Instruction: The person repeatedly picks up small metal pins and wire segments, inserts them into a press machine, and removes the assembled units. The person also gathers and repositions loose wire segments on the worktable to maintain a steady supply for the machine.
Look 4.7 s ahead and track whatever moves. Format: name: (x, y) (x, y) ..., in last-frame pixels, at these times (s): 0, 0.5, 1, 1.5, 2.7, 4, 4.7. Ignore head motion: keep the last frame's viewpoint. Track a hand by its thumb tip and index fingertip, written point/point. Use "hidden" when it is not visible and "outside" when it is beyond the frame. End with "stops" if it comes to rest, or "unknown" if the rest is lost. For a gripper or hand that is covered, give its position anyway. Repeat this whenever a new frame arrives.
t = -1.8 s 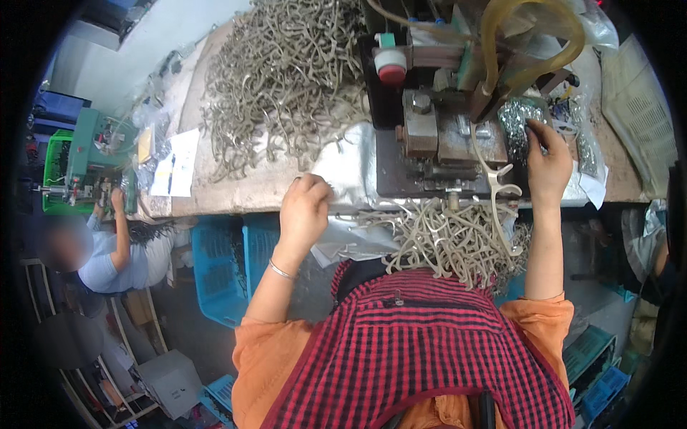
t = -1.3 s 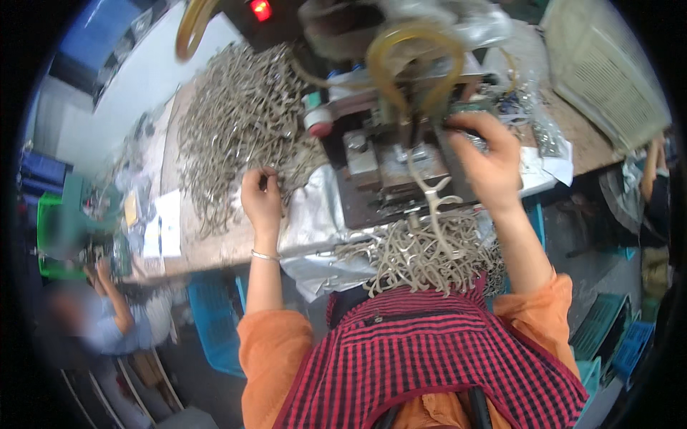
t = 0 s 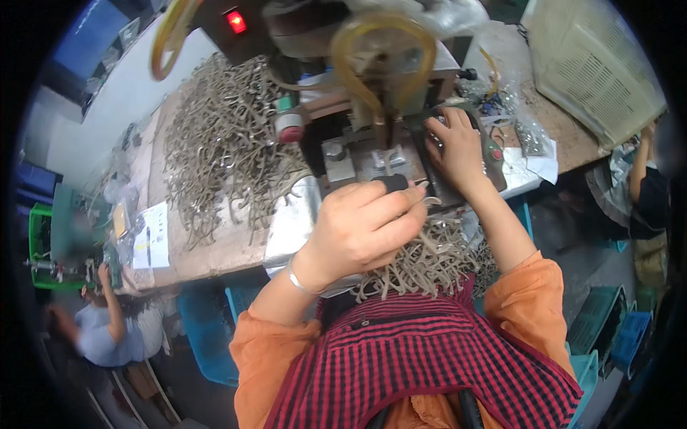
branched beige wire segment: (423, 197) (403, 206) (403, 206) (403, 206) hidden hidden hidden
branched beige wire segment: hidden hidden hidden (243, 173) (414, 211) (403, 204) hidden
bunch of beige wire segments: (421, 264) (421, 255) (434, 257) stops
left hand: (404, 216)/(420, 210) (422, 284)/(425, 252) (252, 206)/(241, 205) (241, 161)/(240, 163) (415, 224)/(411, 216) (245, 175)/(248, 176) (274, 116)/(246, 121)
right hand: (438, 139)/(437, 126) (451, 129)/(452, 120) (470, 160)/(470, 153) (394, 149)/(401, 104) (461, 133)/(467, 129) (398, 149)/(406, 113) (386, 146)/(401, 103)

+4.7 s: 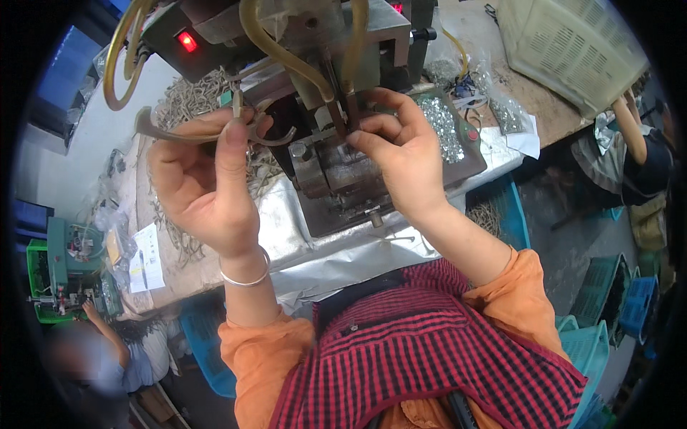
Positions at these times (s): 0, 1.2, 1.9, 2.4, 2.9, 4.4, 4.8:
branched beige wire segment: (231, 131) (384, 197) (384, 197) (384, 197) hidden hidden hidden
branched beige wire segment: hidden hidden (235, 163) (228, 171) (249, 149) (359, 202) (359, 202)
left hand: (231, 125)/(206, 135) (249, 232)/(231, 216) (233, 171)/(233, 169) (210, 164)/(220, 165) (189, 185)/(236, 151) (336, 224)/(348, 219) (226, 145)/(225, 158)
right hand: (351, 141)/(364, 96) (409, 150)/(411, 141) (434, 143)/(430, 132) (366, 139)/(363, 124) (355, 146)/(365, 106) (448, 135)/(446, 126) (418, 133)/(414, 124)

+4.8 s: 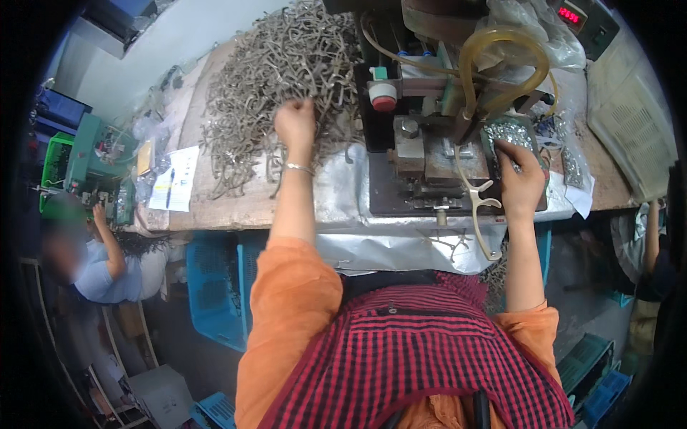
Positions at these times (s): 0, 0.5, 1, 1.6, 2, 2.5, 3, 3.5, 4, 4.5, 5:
branched beige wire segment: hidden (298, 99) (343, 83) (468, 201) (473, 204) (432, 182) (432, 182) hidden hidden hidden hidden
branched beige wire segment: hidden hidden hidden hidden hidden hidden hidden (345, 64) (473, 205) (483, 195) (482, 194)
left hand: (309, 90)/(302, 102) (293, 91)/(295, 91) (348, 70)/(343, 59) (463, 210)/(480, 207) (452, 225)/(467, 217) (303, 147)/(300, 130) (280, 113)/(278, 113) (357, 75)/(348, 68) (453, 217)/(464, 200) (457, 197)/(468, 198) (443, 199)/(465, 197)
right hand: (503, 154)/(503, 143) (485, 141)/(488, 128) (463, 144)/(478, 107) (515, 160)/(519, 156) (513, 142)/(514, 133) (489, 138)/(488, 129) (468, 133)/(471, 114) (436, 131)/(451, 96) (500, 165)/(505, 148) (521, 140)/(523, 136) (534, 150)/(534, 138)

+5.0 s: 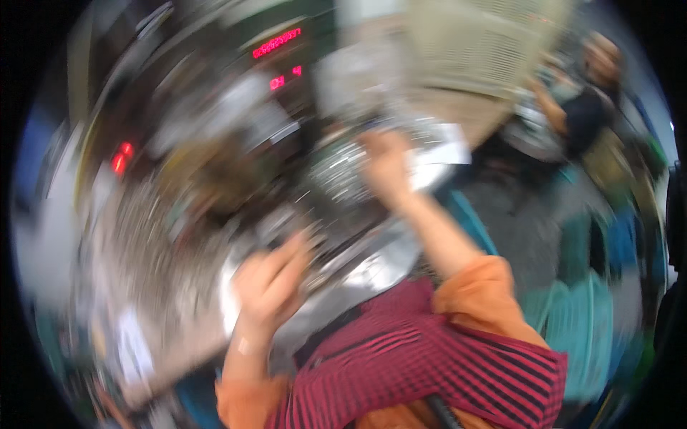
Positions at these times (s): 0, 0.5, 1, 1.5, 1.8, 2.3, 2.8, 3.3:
branched beige wire segment: (311, 241) (303, 260) (303, 260) (303, 260) hidden hidden hidden hidden
branched beige wire segment: hidden hidden hidden (209, 299) (195, 290) (319, 247) (328, 237) (328, 237)
left hand: (295, 262)/(306, 251) (162, 291)/(164, 287) (203, 299)/(198, 295) (207, 300)/(204, 296) (198, 285)/(193, 276) (297, 230)/(331, 227) (314, 263)/(334, 257) (184, 307)/(188, 302)
right hand: (368, 152)/(363, 142) (354, 160)/(352, 152) (379, 188)/(376, 179) (276, 208)/(275, 159) (300, 220)/(289, 173) (362, 171)/(364, 167) (355, 155)/(352, 148) (346, 173)/(342, 164)

